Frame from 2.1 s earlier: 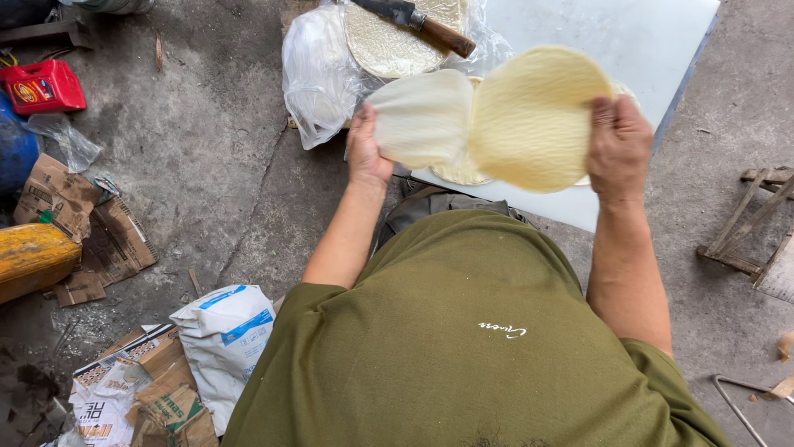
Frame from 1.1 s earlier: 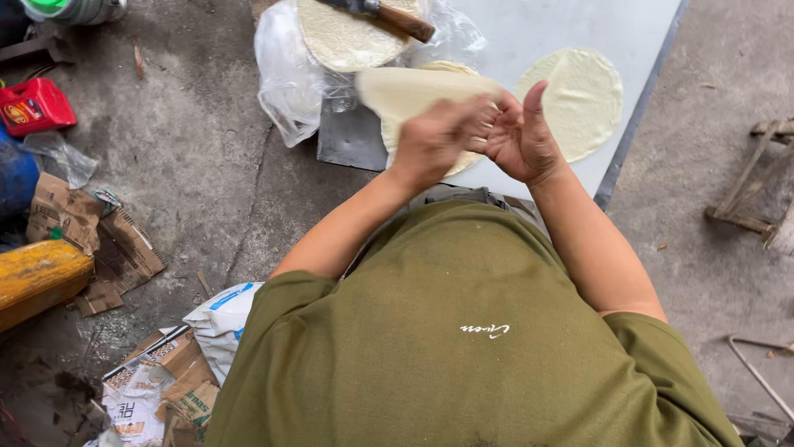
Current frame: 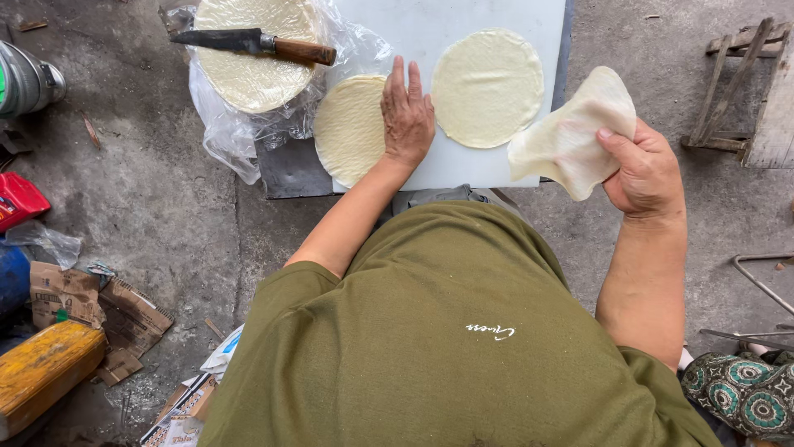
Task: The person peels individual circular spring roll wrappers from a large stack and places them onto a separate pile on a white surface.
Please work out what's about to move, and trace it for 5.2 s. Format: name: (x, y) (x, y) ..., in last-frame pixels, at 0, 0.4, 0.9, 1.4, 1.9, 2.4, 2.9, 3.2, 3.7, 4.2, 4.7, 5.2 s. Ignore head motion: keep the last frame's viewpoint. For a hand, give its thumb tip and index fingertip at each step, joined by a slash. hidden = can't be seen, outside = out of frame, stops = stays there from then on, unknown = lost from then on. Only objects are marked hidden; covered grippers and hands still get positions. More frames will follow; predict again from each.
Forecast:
thin round spring roll wrapper: (576, 134) (502, 121) (473, 91) (468, 88) (474, 89) (483, 85) (490, 82) stops
round pale spring roll wrapper: (360, 130) (360, 130) (360, 130) (360, 130) (360, 130) (360, 130) (360, 130) (360, 130) (360, 130) (356, 135) (306, 190) (330, 144)
left hand: (425, 98)/(415, 66) (455, 102)/(482, 102) (435, 92)/(419, 59) (423, 96)/(410, 61) (426, 96)/(415, 63) (455, 117)/(457, 80) (419, 142)/(403, 119) (415, 161)/(399, 139) (410, 167)/(401, 140) (413, 169)/(402, 144) (352, 179)/(305, 155) (337, 158)/(346, 145)
right hand: (605, 133)/(593, 112) (542, 118)/(524, 97) (517, 88)/(527, 76) (514, 99)/(525, 85) (521, 99)/(533, 89) (478, 118)/(494, 80) (465, 120)/(470, 106) (428, 128)/(432, 115) (415, 122)/(429, 98) (417, 116)/(429, 104) (409, 170)/(403, 163) (376, 145)/(378, 137)

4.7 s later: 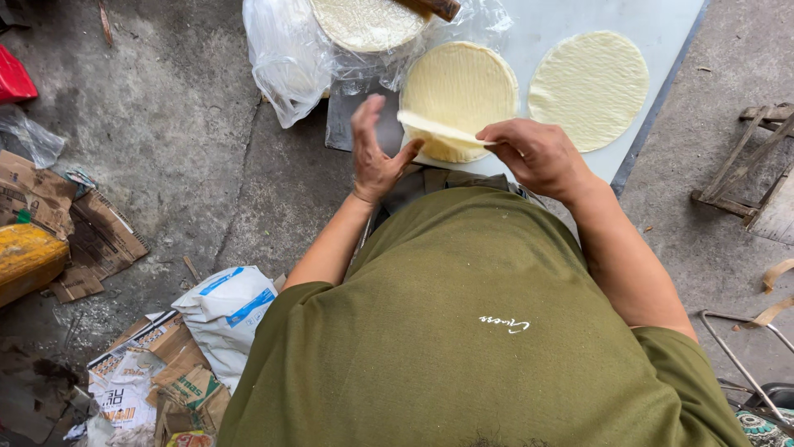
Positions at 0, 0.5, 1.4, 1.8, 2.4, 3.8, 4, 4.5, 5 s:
round pale spring roll wrapper: (447, 134) (440, 96) (434, 87) stops
left hand: (420, 142)/(382, 102) (402, 116)/(412, 105) (449, 140)/(436, 99) (446, 126)/(437, 94) (447, 128)/(437, 97) (444, 131)/(441, 133) (441, 131)/(439, 132) (439, 133)/(438, 135) (438, 124)/(434, 127)
right hand: (495, 149)/(494, 140) (455, 113)/(458, 106) (449, 114)/(447, 114) (450, 122)/(447, 119) (455, 128)/(453, 127) (450, 120)/(452, 118) (448, 118)/(449, 120) (448, 115)/(451, 118) (446, 118)/(454, 115)

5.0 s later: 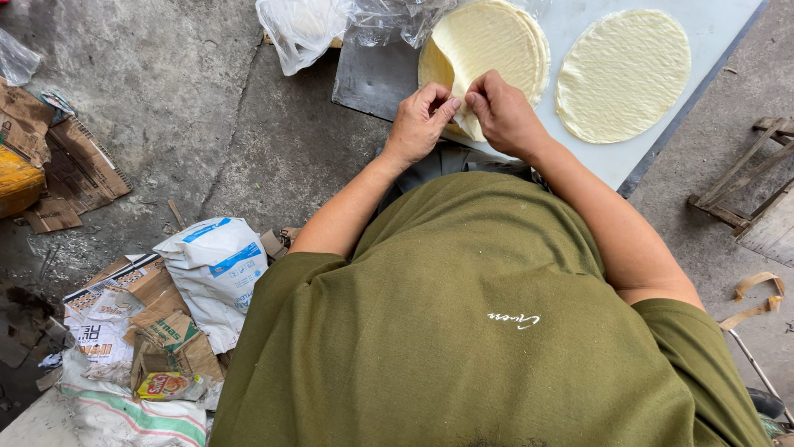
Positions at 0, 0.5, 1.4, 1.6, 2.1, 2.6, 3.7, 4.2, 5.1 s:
round pale spring roll wrapper: (481, 57) (479, 58) (478, 75) (475, 72) (507, 89) (511, 106) (594, 79) (699, 119) (498, 51)
round pale spring roll wrapper: hidden hidden hidden hidden (479, 102) (483, 119) (484, 82) (489, 80) (480, 56)
left hand: (459, 101)/(453, 103) (458, 93)/(449, 93) (462, 99)/(457, 93) (477, 77)/(461, 72) (474, 77)/(472, 69) (497, 79)/(482, 88) (444, 62)/(451, 68) (479, 81)/(458, 59) (507, 76)/(514, 64)
right hand: (469, 95)/(477, 93) (472, 94)/(473, 88) (473, 72)/(479, 72) (472, 75)/(480, 81) (518, 63)/(527, 72) (509, 58)/(517, 64) (669, 55)/(640, 62) (769, 93)/(732, 69) (508, 110)/(524, 91)

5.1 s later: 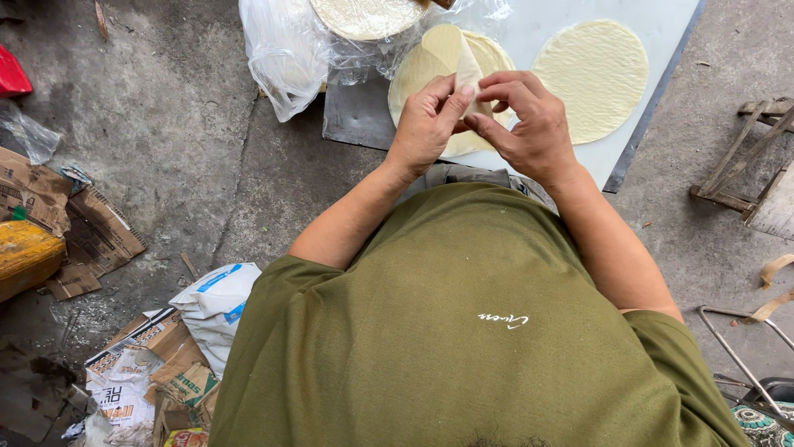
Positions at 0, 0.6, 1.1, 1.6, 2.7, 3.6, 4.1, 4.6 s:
round pale spring roll wrapper: (459, 68) (472, 70) (481, 67) (487, 62) (495, 89) (496, 93) (490, 72) (487, 116)
left hand: (471, 89)/(477, 78) (479, 104)/(483, 75) (485, 113)/(494, 90) (488, 113)/(497, 87) (487, 107)/(488, 107) (490, 92)/(491, 98) (497, 105)/(497, 104) (493, 104)/(491, 64)
right hand: (475, 120)/(487, 102) (490, 111)/(486, 103) (506, 104)/(498, 99) (501, 107)/(496, 100) (501, 113)/(498, 120) (498, 107)/(506, 104) (500, 95)/(507, 81) (493, 101)/(507, 83)

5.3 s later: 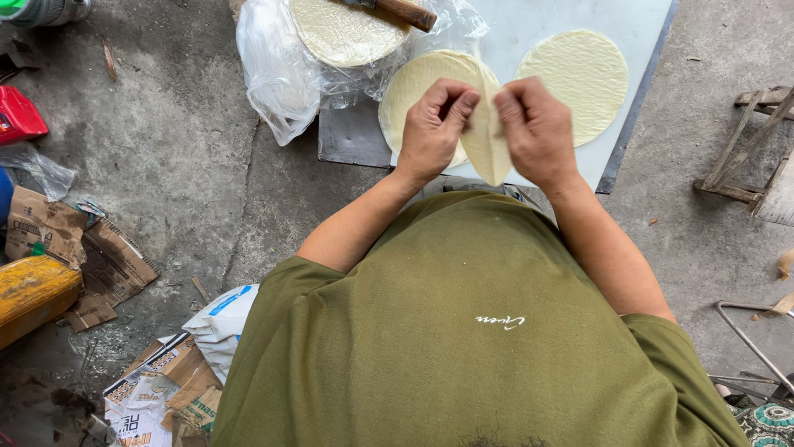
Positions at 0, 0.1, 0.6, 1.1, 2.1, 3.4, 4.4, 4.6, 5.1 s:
round pale spring roll wrapper: (488, 129) (495, 117) (484, 111) (484, 127) (492, 89) (503, 68) (520, 81) (509, 82) (477, 102)
thin round spring roll wrapper: hidden (474, 112) (477, 116) (476, 127) (477, 97) (479, 85) (463, 92) (459, 87) (427, 114)
left hand: (474, 101)/(476, 100) (465, 95)/(470, 95) (473, 112)/(473, 108) (472, 89)/(473, 90) (463, 61)/(477, 74) (468, 73)/(492, 72) (451, 62)/(446, 76) (457, 86)/(459, 89) (404, 94)/(406, 107)
right hand: (498, 99)/(501, 105) (529, 81)/(521, 90) (486, 108)/(495, 100) (497, 102)/(499, 107) (549, 77)/(537, 90) (541, 73)/(521, 55) (539, 68)/(537, 78) (511, 94)/(513, 80) (476, 87)/(480, 86)

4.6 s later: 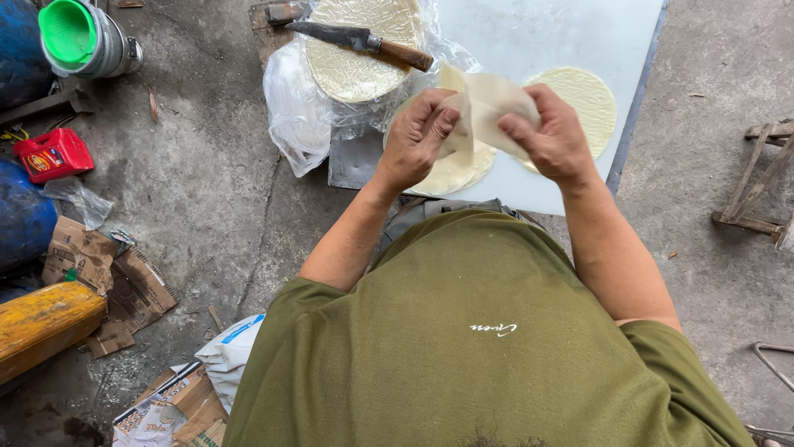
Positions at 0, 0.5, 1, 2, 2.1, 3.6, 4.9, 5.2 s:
round pale spring roll wrapper: (501, 112) (474, 131) (454, 127) (465, 145) (466, 141) (535, 123) stops
thin round spring roll wrapper: (454, 117) (428, 141) (424, 142) (419, 160) (417, 161) (379, 155) (392, 147) (400, 148)
left hand: (451, 115)/(455, 118) (407, 124)/(410, 136) (408, 146)/(406, 137) (397, 122)/(404, 124) (391, 122)/(398, 125) (361, 128)/(368, 131) (376, 119)/(384, 121) (381, 117)/(389, 119)
right hand: (503, 122)/(506, 111) (472, 118)/(477, 117) (461, 135)/(467, 132) (471, 116)/(471, 120) (472, 119)/(474, 121) (574, 98)/(582, 100) (535, 161)/(567, 137) (531, 160)/(569, 133)

